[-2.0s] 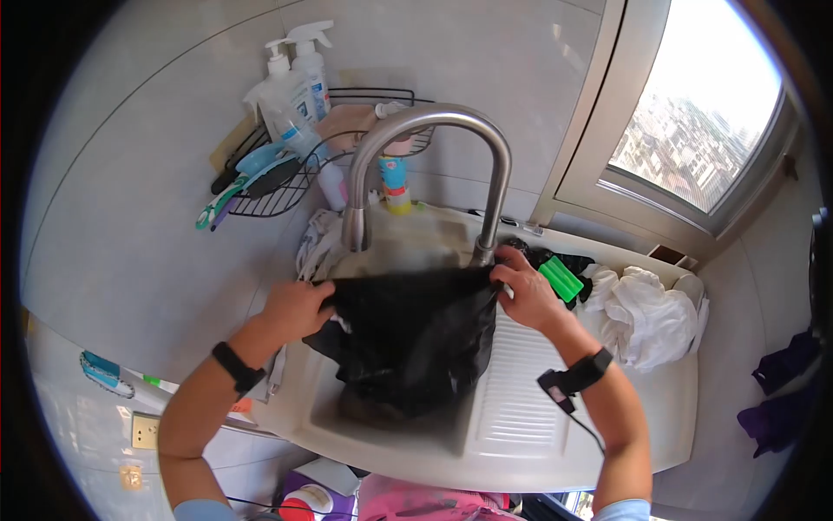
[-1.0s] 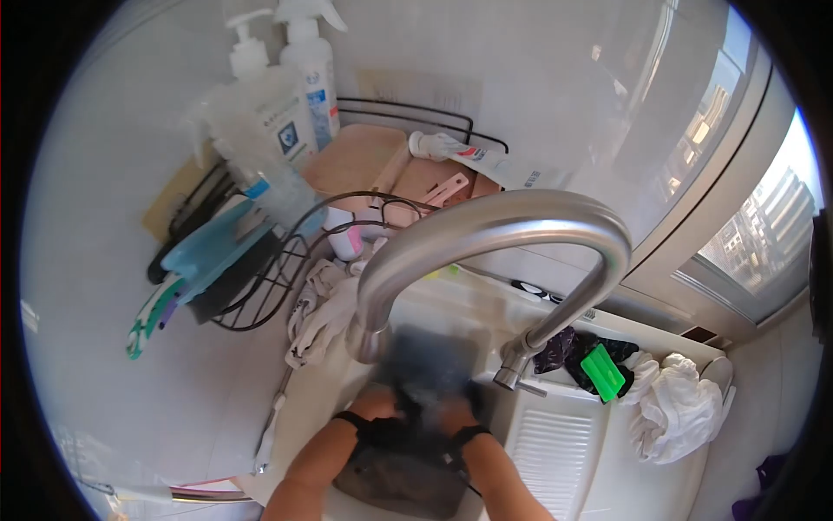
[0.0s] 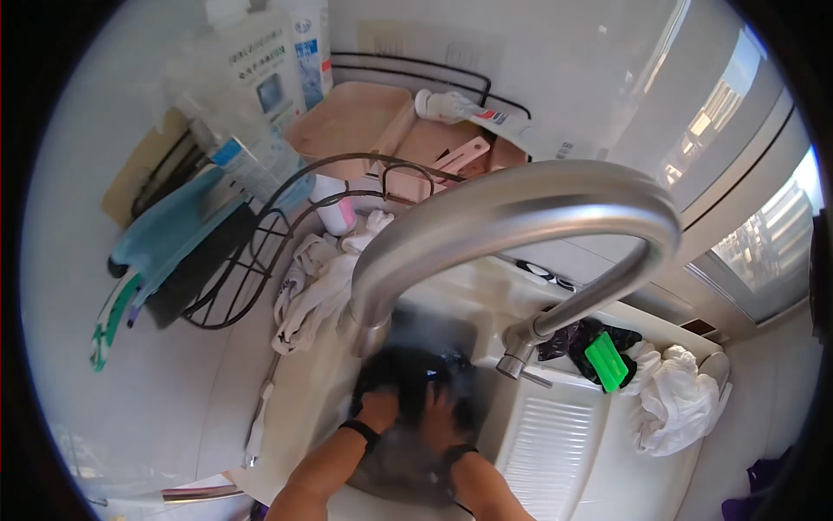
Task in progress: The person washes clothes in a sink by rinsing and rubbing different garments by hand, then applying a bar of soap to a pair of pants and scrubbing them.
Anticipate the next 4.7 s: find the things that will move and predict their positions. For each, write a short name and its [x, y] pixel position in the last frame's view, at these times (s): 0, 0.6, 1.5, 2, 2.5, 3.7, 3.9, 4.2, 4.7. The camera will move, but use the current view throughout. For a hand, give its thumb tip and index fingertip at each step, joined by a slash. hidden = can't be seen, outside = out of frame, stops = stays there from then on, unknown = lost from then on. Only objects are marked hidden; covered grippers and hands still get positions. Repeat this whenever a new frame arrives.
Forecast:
black garment: [414, 378] [413, 391] outside [415, 510] [426, 512] [443, 407] [451, 412] [429, 449] [425, 480]
left hand: [393, 416]/[394, 388] [391, 445]/[381, 413] unknown
right hand: [424, 420]/[429, 392] [430, 447]/[439, 403] [430, 501]/[516, 438] [595, 408]/[577, 394] outside [456, 457]/[439, 464] [432, 465]/[421, 478] [471, 489]/[437, 471] [511, 430]/[480, 411]

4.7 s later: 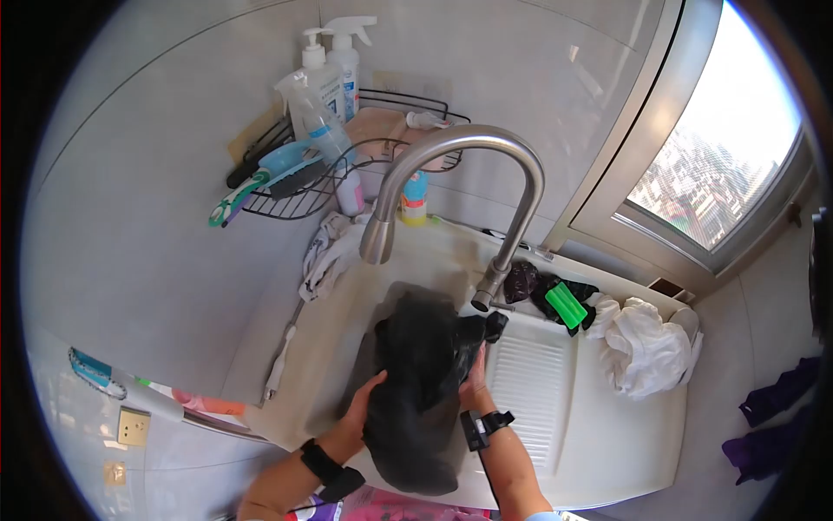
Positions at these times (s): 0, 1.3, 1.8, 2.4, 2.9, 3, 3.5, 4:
black garment: [419, 378] [507, 437] [524, 423] [514, 359] [513, 367] [522, 361] [498, 420] [505, 419]
left hand: [384, 375]/[411, 387] [464, 412]/[442, 408] [484, 392]/[474, 382] [538, 413]/[541, 410] [532, 433]/[534, 431] [510, 416]/[511, 413] [532, 398]/[527, 390] [515, 390]/[522, 374]
right hand: [484, 338]/[460, 329] [555, 459]/[570, 443] [562, 426]/[566, 421] [523, 335]/[527, 340] [518, 326]/[524, 332] [534, 334]/[538, 337] [498, 441]/[508, 438] [507, 438]/[518, 412]

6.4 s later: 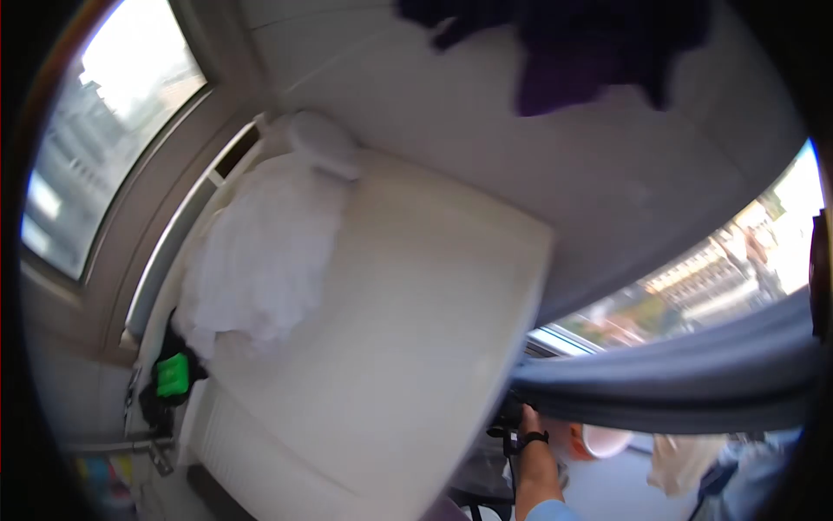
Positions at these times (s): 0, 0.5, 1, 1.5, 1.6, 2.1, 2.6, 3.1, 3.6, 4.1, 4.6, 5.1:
grey-brown pants: hidden [254, 514] outside outside outside outside outside outside outside outside outside outside
right hand: [512, 403]/[510, 401] [534, 427]/[529, 414] outside outside outside outside/[187, 516] [153, 513]/[153, 510] [186, 499]/[173, 462] outside outside unknown

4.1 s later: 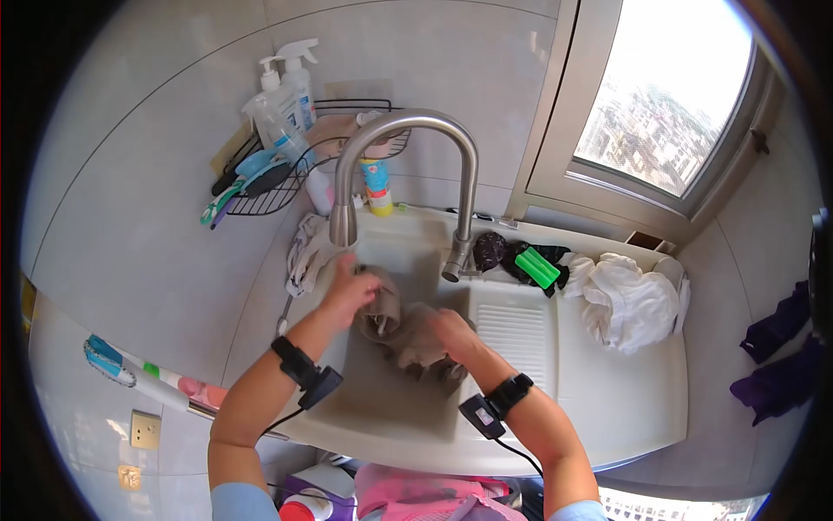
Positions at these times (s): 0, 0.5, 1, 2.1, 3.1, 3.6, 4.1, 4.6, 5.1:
grey-brown pants: [411, 333] [403, 322] [424, 325] [339, 177] [524, 387] [495, 383] [497, 397] [504, 389] [495, 390]
green soap bar: [536, 267] [536, 267] [536, 267] [536, 267] [536, 267] [529, 263] [485, 337] [601, 382] [588, 401]
left hand: [380, 283]/[373, 270] [392, 292]/[372, 269] [408, 305]/[415, 314] outside [404, 422]/[388, 415] [406, 411]/[401, 405] [399, 411]/[397, 397] [401, 435]/[404, 419] [398, 428]/[404, 406]
right hand: [427, 318]/[427, 317] [404, 247]/[397, 249] [405, 260]/[402, 259] [441, 307]/[438, 309] [649, 404]/[647, 396] [529, 280]/[539, 248] [487, 358]/[488, 324] [588, 391]/[604, 368] [581, 403]/[598, 374]

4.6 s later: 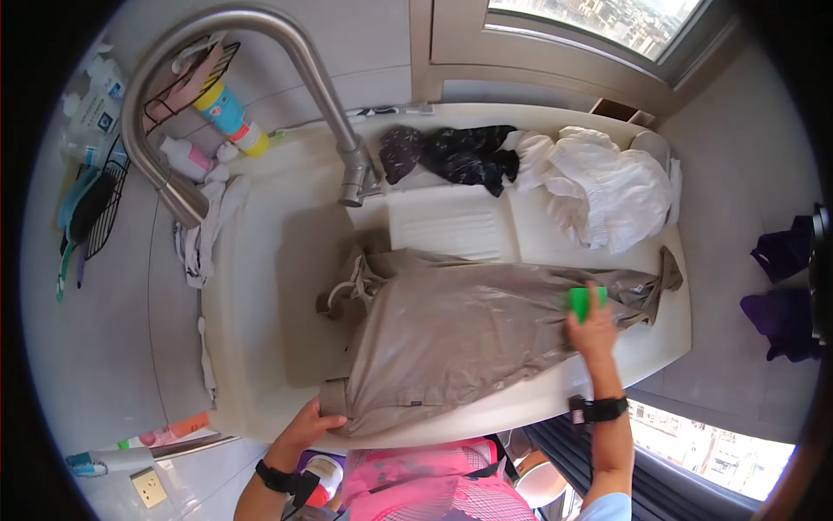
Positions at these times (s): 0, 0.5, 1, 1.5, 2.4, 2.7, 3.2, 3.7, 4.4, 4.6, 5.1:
grey-brown pants: [458, 332] [449, 332] [451, 323] [463, 323] [473, 308] [445, 318] [498, 315] [512, 325] [451, 329] [452, 325] [421, 346]
green soap bar: [586, 301] [572, 333] [457, 387] [469, 383] [462, 328] [455, 150] [470, 155] stops
left hand: [344, 421]/[347, 396] [343, 409]/[343, 379] [381, 399]/[377, 381] [383, 383]/[382, 381] [381, 369]/[378, 368] [375, 366]/[376, 363] [396, 311]/[408, 319] [413, 330]/[420, 330] [400, 359]/[393, 345] [402, 360]/[396, 335] [306, 328]/[330, 324]
right hand: [570, 317]/[588, 285] [563, 338]/[580, 299] [454, 403]/[445, 356] [460, 394]/[455, 350] [453, 346]/[463, 282] [453, 174]/[471, 135] [396, 359]/[407, 340] [409, 335]/[415, 340] [456, 332]/[468, 303] [453, 327]/[461, 306] [457, 260]/[455, 282]

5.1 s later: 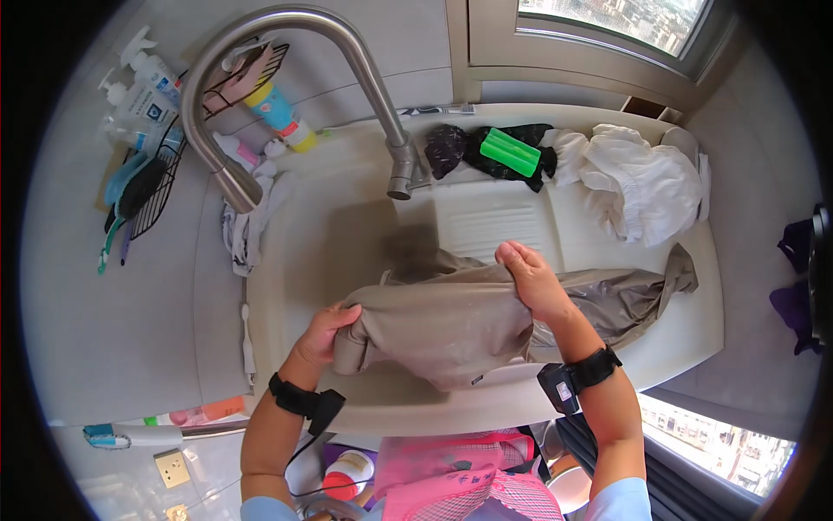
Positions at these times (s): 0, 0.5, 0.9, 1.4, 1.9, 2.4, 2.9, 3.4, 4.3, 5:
grey-brown pants: [469, 326] [460, 325] [506, 325] [477, 325] [515, 307] [557, 256] [527, 305] [532, 291] [511, 314] [493, 308]
left hand: [358, 306]/[380, 305] [348, 317]/[377, 309] [428, 291]/[451, 306] [355, 279]/[357, 278] [423, 329]/[424, 317] [373, 342]/[373, 335] [461, 318]/[446, 278] [450, 282]/[460, 285] [446, 299]/[455, 295] [449, 271]/[473, 280]
right hand: [503, 244]/[500, 265] [477, 329]/[481, 299] [426, 329]/[434, 325] [548, 306]/[557, 306] [658, 295]/[658, 295] [713, 262]/[712, 262] [557, 344]/[560, 311] [510, 300]/[517, 285] [466, 299]/[476, 298] [444, 286]/[454, 296]

